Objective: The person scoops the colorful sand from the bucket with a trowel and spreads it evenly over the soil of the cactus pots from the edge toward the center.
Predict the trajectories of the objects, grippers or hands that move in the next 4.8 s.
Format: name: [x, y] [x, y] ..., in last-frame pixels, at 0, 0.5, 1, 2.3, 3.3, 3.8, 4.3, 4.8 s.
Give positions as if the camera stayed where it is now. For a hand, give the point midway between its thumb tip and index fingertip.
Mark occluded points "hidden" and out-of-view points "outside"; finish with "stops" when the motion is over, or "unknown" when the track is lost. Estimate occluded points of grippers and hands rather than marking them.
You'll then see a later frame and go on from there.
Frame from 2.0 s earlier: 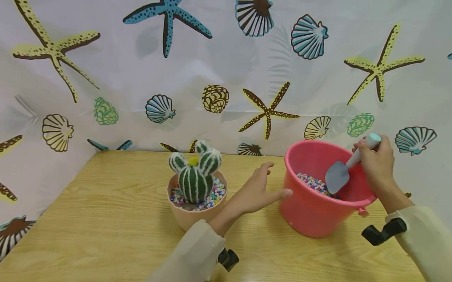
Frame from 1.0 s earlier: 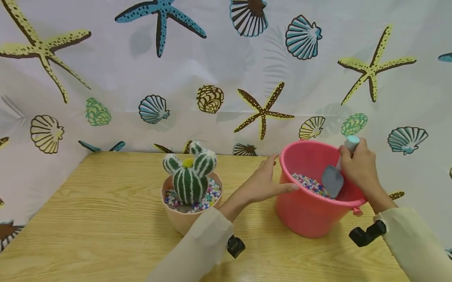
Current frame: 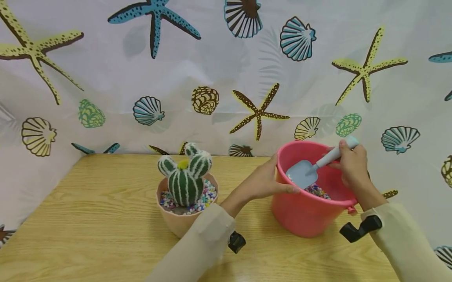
light blue plastic trowel: [316, 166] [318, 162] [311, 166] [318, 171] [324, 165] stops
right hand: [315, 142] [309, 139] [305, 141] [314, 144] [327, 144] stops

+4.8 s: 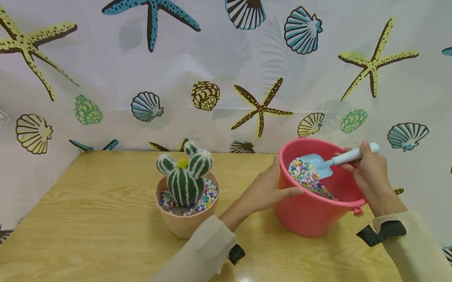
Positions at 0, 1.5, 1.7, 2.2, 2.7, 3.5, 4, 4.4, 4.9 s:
light blue plastic trowel: [331, 162] [330, 157] [328, 157] [325, 159] [315, 163] [298, 167] [284, 167] [268, 169] [255, 174]
left hand: [276, 166] [255, 173] [251, 173] [242, 180] [228, 188] [195, 197] [166, 194] [155, 185] [161, 186]
right hand: [334, 143] [339, 142] [339, 141] [337, 143] [328, 146] [312, 147] [298, 146] [283, 146] [267, 152]

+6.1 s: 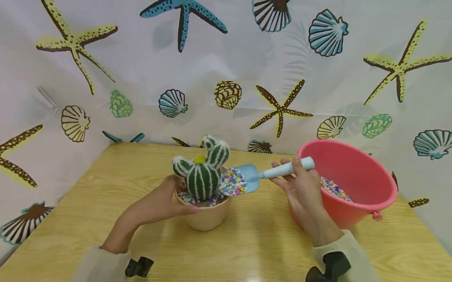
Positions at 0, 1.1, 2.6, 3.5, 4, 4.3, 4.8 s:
light blue plastic trowel: [263, 175] [258, 173] [258, 170] [259, 172] [260, 169] [265, 162] [260, 166]
left hand: [186, 187] [188, 184] [188, 183] [188, 183] [191, 182] stops
right hand: [275, 155] [266, 151] [263, 146] [262, 145] [263, 141] [265, 138] [261, 141]

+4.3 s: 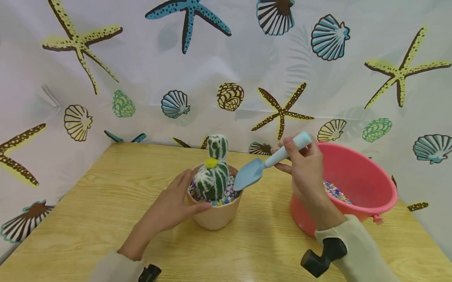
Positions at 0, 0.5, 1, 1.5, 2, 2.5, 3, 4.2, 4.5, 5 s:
light blue plastic trowel: [267, 164] [263, 167] [265, 167] [272, 165] [292, 162] [331, 157] [367, 161] [359, 175] [356, 178] [347, 174]
left hand: [193, 180] [196, 181] [193, 182] [193, 182] [188, 186] [205, 203] [249, 206] [295, 171] stops
right hand: [268, 140] [263, 143] [266, 143] [275, 141] [295, 138] [338, 136] [375, 141] [341, 153] [340, 153] [340, 149]

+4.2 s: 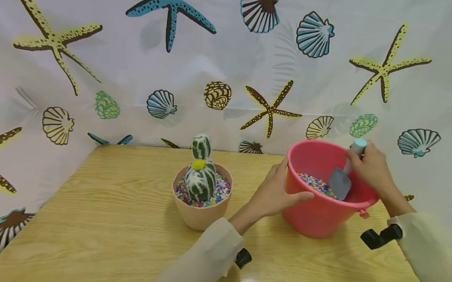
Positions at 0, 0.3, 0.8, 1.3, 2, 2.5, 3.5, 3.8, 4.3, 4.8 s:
light blue plastic trowel: [346, 172] [343, 174] [334, 171] [333, 167] [340, 163] [341, 163] [334, 157] [321, 155] [299, 154] [282, 154]
left hand: [283, 169] [284, 167] [285, 166] [284, 167] [283, 172] [282, 176] [248, 196] [239, 201] [220, 206] [192, 201]
right hand: [328, 150] [327, 150] [327, 146] [335, 146] [345, 144] [347, 144] [342, 141] [331, 138] [310, 136] [293, 137]

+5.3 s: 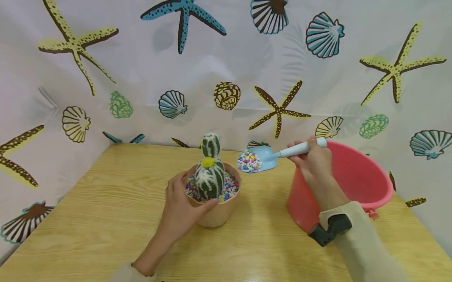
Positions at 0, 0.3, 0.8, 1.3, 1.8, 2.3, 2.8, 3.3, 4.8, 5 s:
light blue plastic trowel: [279, 154] [275, 154] [264, 156] [260, 157] [260, 156] [257, 159] [258, 153] [256, 155] [258, 156] [261, 154]
right hand: [291, 136] [287, 134] [272, 136] [266, 136] [265, 133] [261, 132] stops

